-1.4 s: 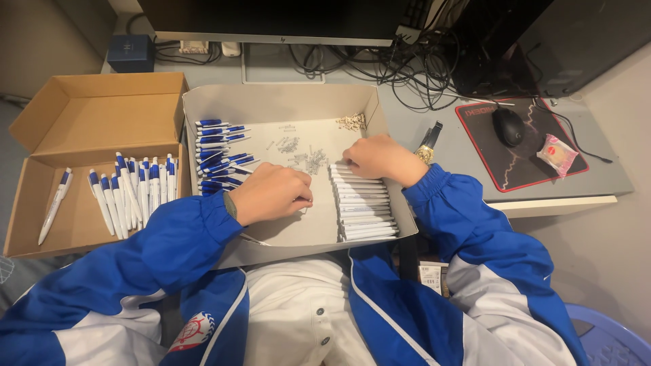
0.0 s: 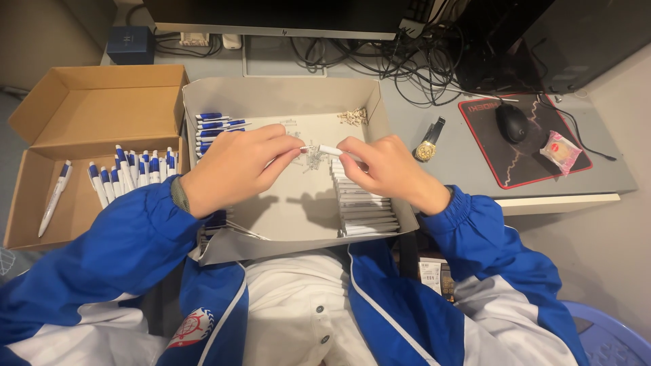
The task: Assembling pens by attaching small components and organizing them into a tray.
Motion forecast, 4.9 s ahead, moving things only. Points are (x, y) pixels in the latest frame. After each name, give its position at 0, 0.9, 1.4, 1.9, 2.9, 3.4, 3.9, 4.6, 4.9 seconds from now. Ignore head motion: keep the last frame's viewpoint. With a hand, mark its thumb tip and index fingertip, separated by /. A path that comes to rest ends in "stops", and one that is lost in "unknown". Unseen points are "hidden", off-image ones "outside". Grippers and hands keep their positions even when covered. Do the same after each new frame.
white pen barrel: (341, 154) (329, 177) (328, 187) (313, 192) (301, 200) (299, 201) stops
thin white ink refill: (293, 151) (296, 171) hidden hidden hidden hidden hidden hidden hidden
left hand: (295, 150)/(298, 153) (307, 177)/(310, 170) (309, 181)/(307, 174) (308, 188)/(309, 182) (294, 192)/(295, 194) (286, 190)/(289, 199) (303, 196)/(299, 195) stops
right hand: (346, 156)/(341, 157) (337, 177)/(331, 153) (442, 357)/(485, 365) (438, 365)/outside (424, 359)/(457, 326) (337, 102)/(355, 107) (352, 109)/(359, 115) (356, 112)/(360, 114) (354, 116)/(358, 115)

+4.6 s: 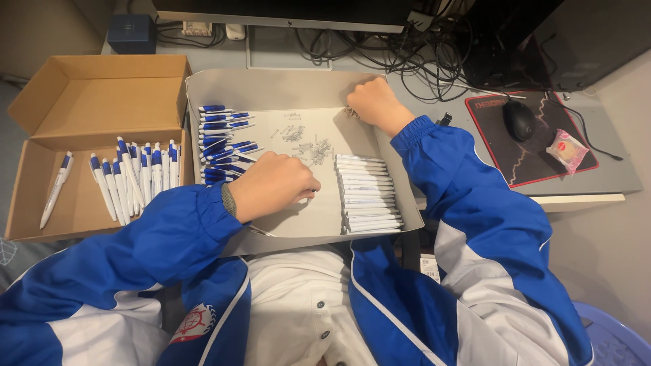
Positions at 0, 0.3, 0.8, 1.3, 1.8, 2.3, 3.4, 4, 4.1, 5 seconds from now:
small beige pen component: hidden hidden hidden hidden (341, 109) (311, 182) (305, 185) stops
right hand: (361, 106)/(365, 107) (358, 109)/(362, 108) (359, 107)/(364, 110) (355, 106)/(358, 103) (348, 106)/(338, 98) (324, 177)/(315, 178) (317, 187)/(317, 188) stops

